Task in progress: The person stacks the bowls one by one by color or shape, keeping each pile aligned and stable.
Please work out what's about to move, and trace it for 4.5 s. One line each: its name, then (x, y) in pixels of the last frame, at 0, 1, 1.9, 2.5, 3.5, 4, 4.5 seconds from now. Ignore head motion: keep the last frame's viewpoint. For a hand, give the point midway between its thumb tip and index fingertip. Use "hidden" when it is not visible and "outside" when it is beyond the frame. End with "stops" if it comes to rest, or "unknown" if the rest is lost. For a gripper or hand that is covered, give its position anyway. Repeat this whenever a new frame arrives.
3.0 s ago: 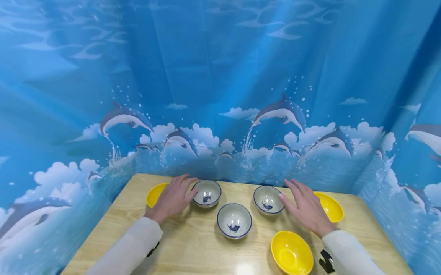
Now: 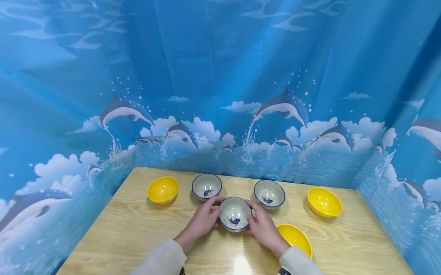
blue-rimmed ceramic bowl: (235, 214) (233, 217) (225, 231) (220, 243) (215, 261) (214, 264) (214, 265)
left hand: (223, 203) (221, 206) (214, 217) (210, 226) (203, 244) (203, 249) (202, 250)
right hand: (246, 209) (244, 212) (237, 226) (234, 236) (230, 255) (229, 260) (228, 261)

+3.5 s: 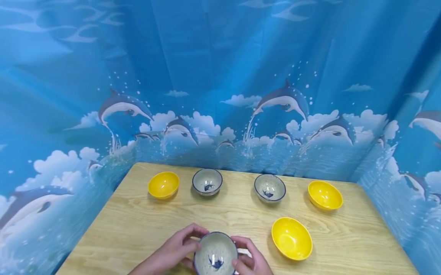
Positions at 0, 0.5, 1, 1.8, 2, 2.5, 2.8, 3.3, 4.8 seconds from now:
left hand: (204, 239) (204, 243) (203, 244) (203, 241) (200, 234) (188, 206) (189, 198) (191, 188) (194, 179)

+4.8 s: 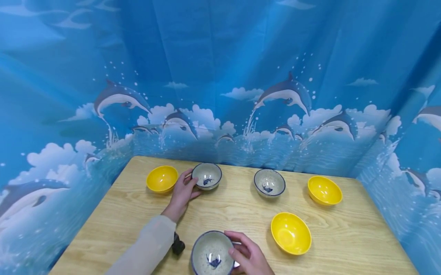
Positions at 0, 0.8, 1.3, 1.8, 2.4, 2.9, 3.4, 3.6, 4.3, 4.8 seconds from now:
blue-rimmed ceramic bowl: (213, 254) (213, 254) (213, 254) (213, 254) (213, 254) (213, 257) (214, 259) (214, 261) (214, 266) (213, 274)
blue-rimmed ceramic bowl: (207, 176) (206, 182) (207, 188) (206, 196) (203, 209) (202, 217) (203, 226) (204, 228) (207, 235) (209, 246)
left hand: (193, 174) (194, 177) (194, 180) (195, 184) (197, 192) (197, 198) (199, 206) (200, 207) (203, 213) (206, 221)

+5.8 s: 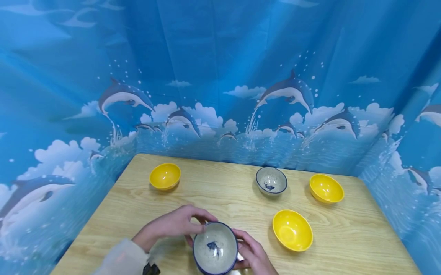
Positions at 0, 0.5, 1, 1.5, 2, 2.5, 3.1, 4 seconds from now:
right hand: (229, 238) (230, 237) (230, 237) (230, 236) (235, 232) (256, 211) (279, 183) (289, 174)

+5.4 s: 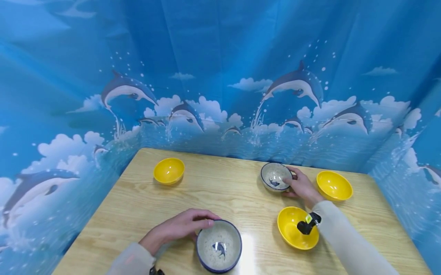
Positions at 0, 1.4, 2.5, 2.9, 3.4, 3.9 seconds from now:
blue-rimmed ceramic bowl: (219, 245) (219, 245) (219, 245) (219, 245) (218, 247) (213, 256)
blue-rimmed ceramic bowl: (276, 177) (279, 175) (265, 194) (256, 204) (242, 218) (231, 234)
right hand: (286, 173) (292, 172) (276, 186) (266, 192) (253, 202) (241, 215)

